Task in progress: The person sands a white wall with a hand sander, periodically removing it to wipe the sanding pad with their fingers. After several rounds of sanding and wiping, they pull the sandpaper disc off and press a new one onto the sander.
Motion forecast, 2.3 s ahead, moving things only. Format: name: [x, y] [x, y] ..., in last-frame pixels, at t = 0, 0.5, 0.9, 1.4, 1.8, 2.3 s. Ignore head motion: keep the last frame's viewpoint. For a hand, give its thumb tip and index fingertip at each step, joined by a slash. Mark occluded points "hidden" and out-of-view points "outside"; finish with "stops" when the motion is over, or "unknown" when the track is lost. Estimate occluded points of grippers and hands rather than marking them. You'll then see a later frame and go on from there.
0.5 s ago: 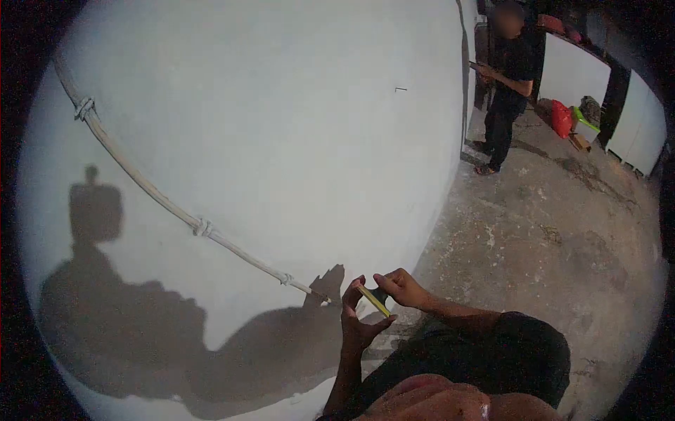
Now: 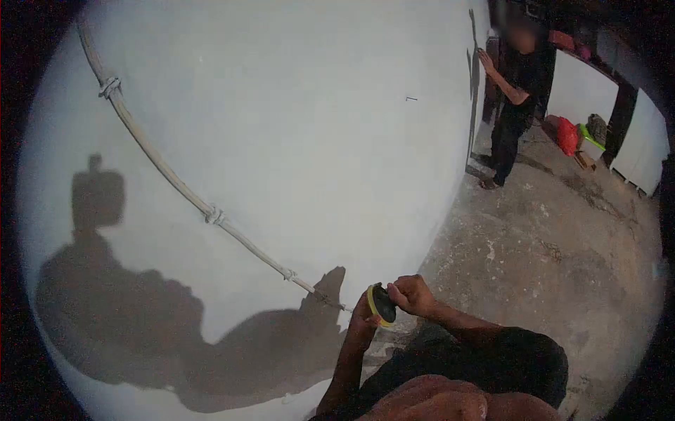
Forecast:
round black and yellow sander: [381, 303] [389, 309] [382, 313] [380, 311] [382, 294] [387, 281]
left hand: [379, 316]/[375, 286] [398, 323]/[380, 291] [379, 320]/[379, 297] [390, 325]/[373, 294] [404, 311]/[366, 277] [406, 296]/[370, 262]
right hand: [387, 287]/[395, 297] [385, 299]/[383, 298] [387, 301]/[397, 303] [385, 294]/[390, 306] [404, 274]/[398, 276] [412, 283]/[391, 265]

